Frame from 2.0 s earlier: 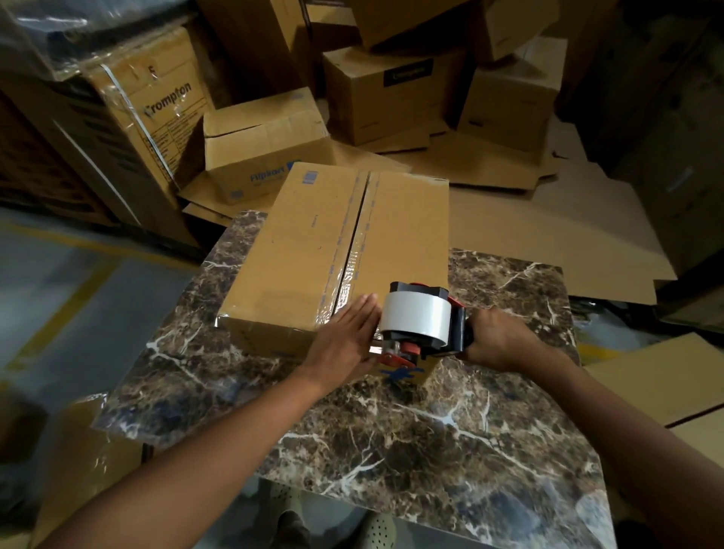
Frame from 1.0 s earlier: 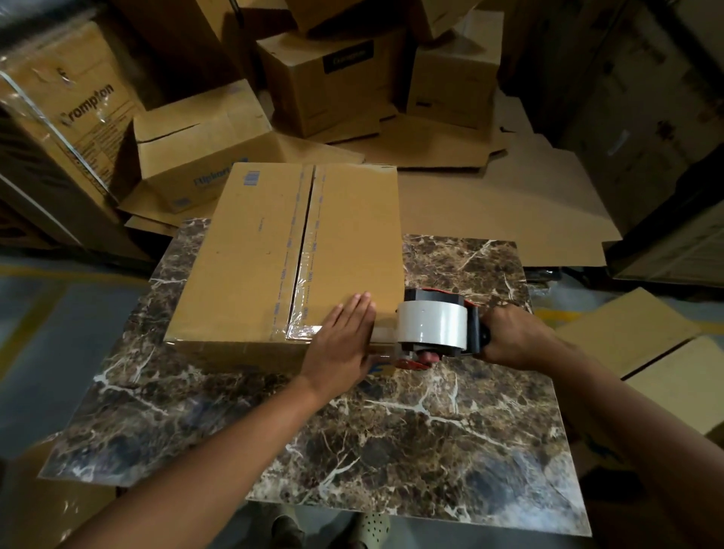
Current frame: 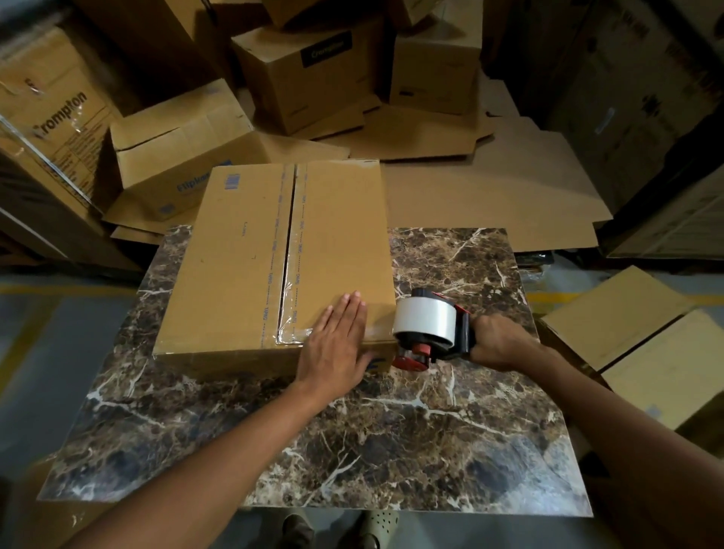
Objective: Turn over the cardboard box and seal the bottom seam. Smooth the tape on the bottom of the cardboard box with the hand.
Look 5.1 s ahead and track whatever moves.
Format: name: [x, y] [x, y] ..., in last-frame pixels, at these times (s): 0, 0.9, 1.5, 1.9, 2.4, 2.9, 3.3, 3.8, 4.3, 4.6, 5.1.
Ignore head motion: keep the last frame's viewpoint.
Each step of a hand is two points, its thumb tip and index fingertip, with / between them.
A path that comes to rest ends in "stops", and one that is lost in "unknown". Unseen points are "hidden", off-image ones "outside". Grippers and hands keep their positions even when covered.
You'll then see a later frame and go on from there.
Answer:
red and black tape dispenser: [432, 331] [461, 345] [467, 357] [468, 350] stops
left hand: [373, 350]/[358, 301] [377, 348]/[356, 300] [384, 354]/[362, 300] [352, 333]/[355, 303] [335, 338]/[332, 298] [329, 338]/[331, 300] [322, 322]/[333, 307] [312, 352]/[322, 303] [313, 362]/[321, 307] [313, 364]/[321, 306] [317, 353]/[322, 305]
right hand: [452, 351]/[473, 343] [445, 383]/[456, 386] [457, 329]/[466, 329] [387, 310]/[367, 321] [375, 313]/[356, 325] [364, 304]/[370, 314] [365, 308]/[381, 312] [334, 344]/[353, 303] [334, 365]/[349, 306] [332, 347]/[345, 298] [328, 354]/[347, 299]

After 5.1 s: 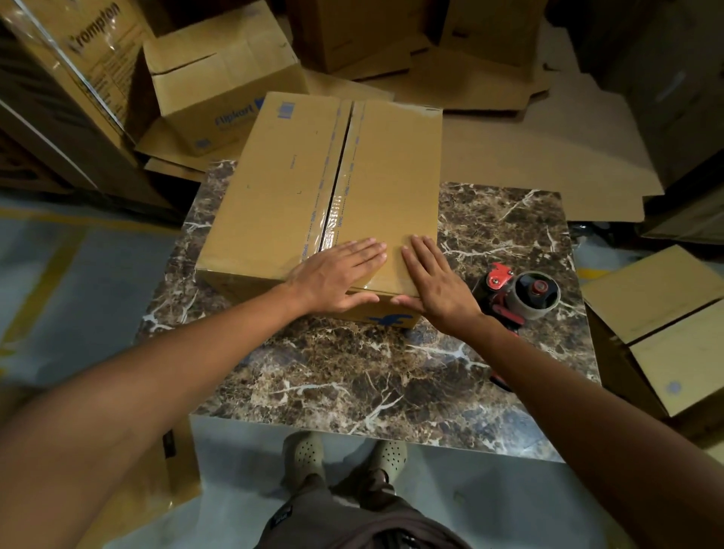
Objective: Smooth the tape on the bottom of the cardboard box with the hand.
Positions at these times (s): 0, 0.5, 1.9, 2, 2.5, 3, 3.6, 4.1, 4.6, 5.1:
left hand: [378, 294]/[383, 249] [375, 297]/[381, 248] [327, 301]/[336, 236] [319, 290]/[329, 233] [286, 285]/[294, 233] [251, 251]/[250, 223] [210, 229]/[202, 212] [290, 237]/[292, 206] [360, 247]/[348, 216] [364, 248]/[344, 212]
right hand: [391, 295]/[408, 245] [388, 300]/[409, 245] [353, 309]/[381, 239] [320, 289]/[357, 229] [315, 300]/[332, 237] [262, 254]/[289, 224] [268, 251]/[297, 214] [316, 250]/[332, 222] [375, 251]/[416, 237] [411, 260]/[436, 236]

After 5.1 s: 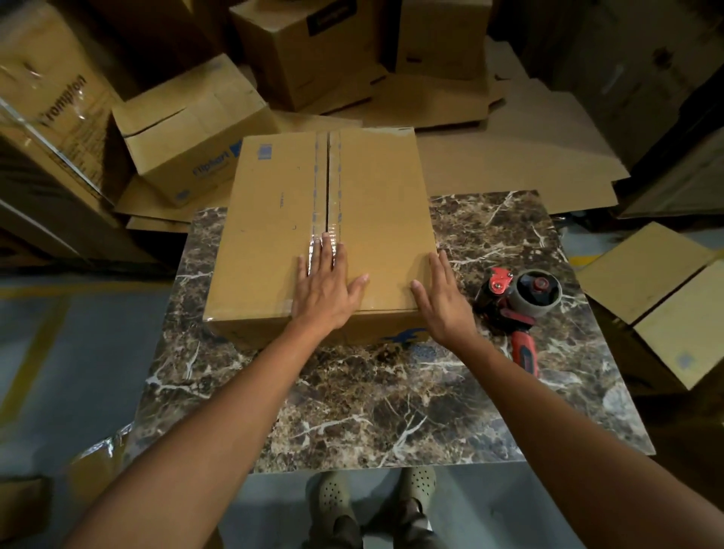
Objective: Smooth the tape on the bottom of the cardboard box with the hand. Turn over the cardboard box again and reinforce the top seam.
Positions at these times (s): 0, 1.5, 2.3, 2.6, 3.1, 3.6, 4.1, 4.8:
taped brown cardboard box: [326, 229] [341, 305] [304, 253] [306, 254] [297, 238] [302, 232] [319, 238] [311, 240]
left hand: [365, 273]/[338, 240] [239, 212]/[237, 202] [171, 296]/[158, 315] [143, 262]/[153, 232] [181, 284]/[197, 236] [265, 326]/[250, 285] [344, 289]/[327, 286] [447, 273]/[434, 247]
right hand: [413, 278]/[433, 250] [273, 292]/[312, 256] [232, 271]/[273, 232] [196, 288]/[229, 245] [218, 293]/[223, 274] [303, 279]/[337, 258] [392, 290]/[405, 272] [507, 331]/[529, 336]

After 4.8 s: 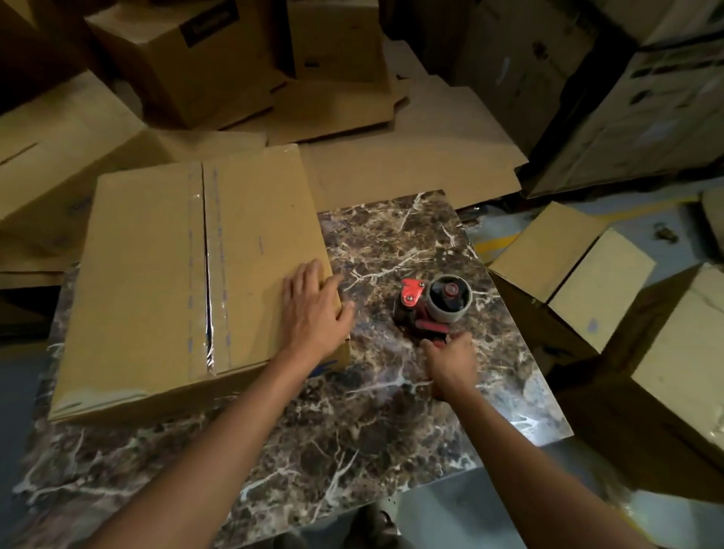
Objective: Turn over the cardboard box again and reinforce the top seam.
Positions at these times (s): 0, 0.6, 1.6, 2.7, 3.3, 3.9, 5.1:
red and black tape dispenser: [436, 319] [423, 306] [122, 336] [133, 362] [135, 362] [130, 360] [193, 346]
left hand: [352, 299]/[336, 272] [331, 288]/[328, 275] [77, 378]/[86, 386] [20, 413]/[40, 415] [87, 413]/[109, 425] [74, 350]/[83, 339] [126, 421]/[115, 375]
right hand: [426, 344]/[449, 343] [402, 345]/[396, 350] [139, 379]/[177, 370] [134, 393]/[181, 369] [138, 390]/[178, 369] [152, 391]/[175, 373] [211, 379]/[255, 343]

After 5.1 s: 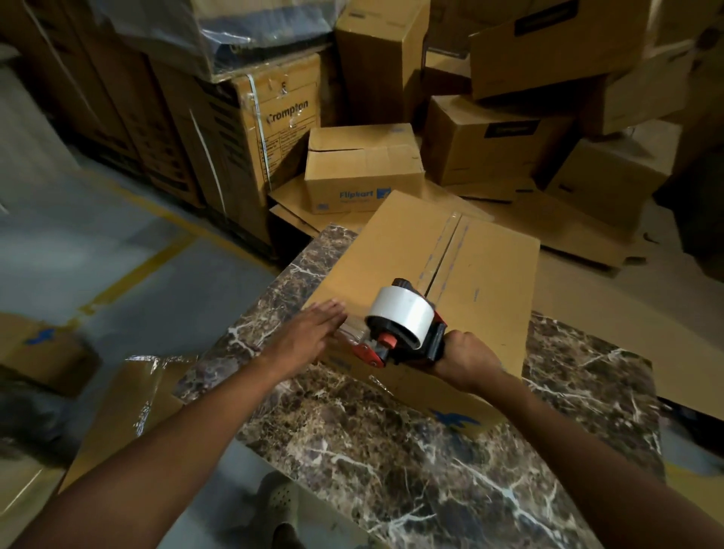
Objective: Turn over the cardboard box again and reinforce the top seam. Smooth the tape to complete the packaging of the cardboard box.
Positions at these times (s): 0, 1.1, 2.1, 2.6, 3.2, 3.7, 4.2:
red and black tape dispenser: [399, 328] [469, 360] [520, 385] [550, 396] [555, 416] [563, 419] [568, 446]
left hand: [326, 341]/[344, 310] [406, 374]/[408, 324] [498, 408]/[484, 351] [514, 416]/[520, 365] [529, 415]/[512, 365] [514, 417]/[510, 363] [506, 417]/[506, 365]
right hand: [405, 358]/[437, 359] [489, 391]/[526, 394] [554, 410]/[580, 410] [591, 424]/[615, 427] [607, 444]/[615, 440] [573, 458]/[582, 463] [534, 460]/[538, 466]

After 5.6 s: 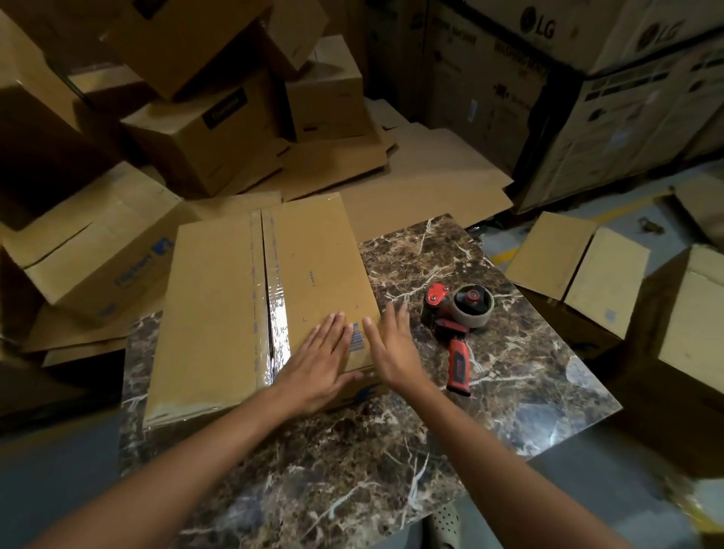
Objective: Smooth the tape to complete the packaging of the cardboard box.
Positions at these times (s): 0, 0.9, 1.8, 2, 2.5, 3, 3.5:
left hand: [362, 370]/[350, 320] [341, 391]/[331, 333] [329, 398]/[321, 336] [330, 401]/[305, 341] [292, 393]/[289, 332] [290, 395]/[262, 346] [261, 401]/[255, 343]
right hand: [365, 318]/[389, 302] [340, 377]/[347, 320] [346, 318]/[354, 298] [329, 333]/[345, 315] [314, 382]/[322, 334] [287, 357]/[300, 320] [261, 363]/[275, 329]

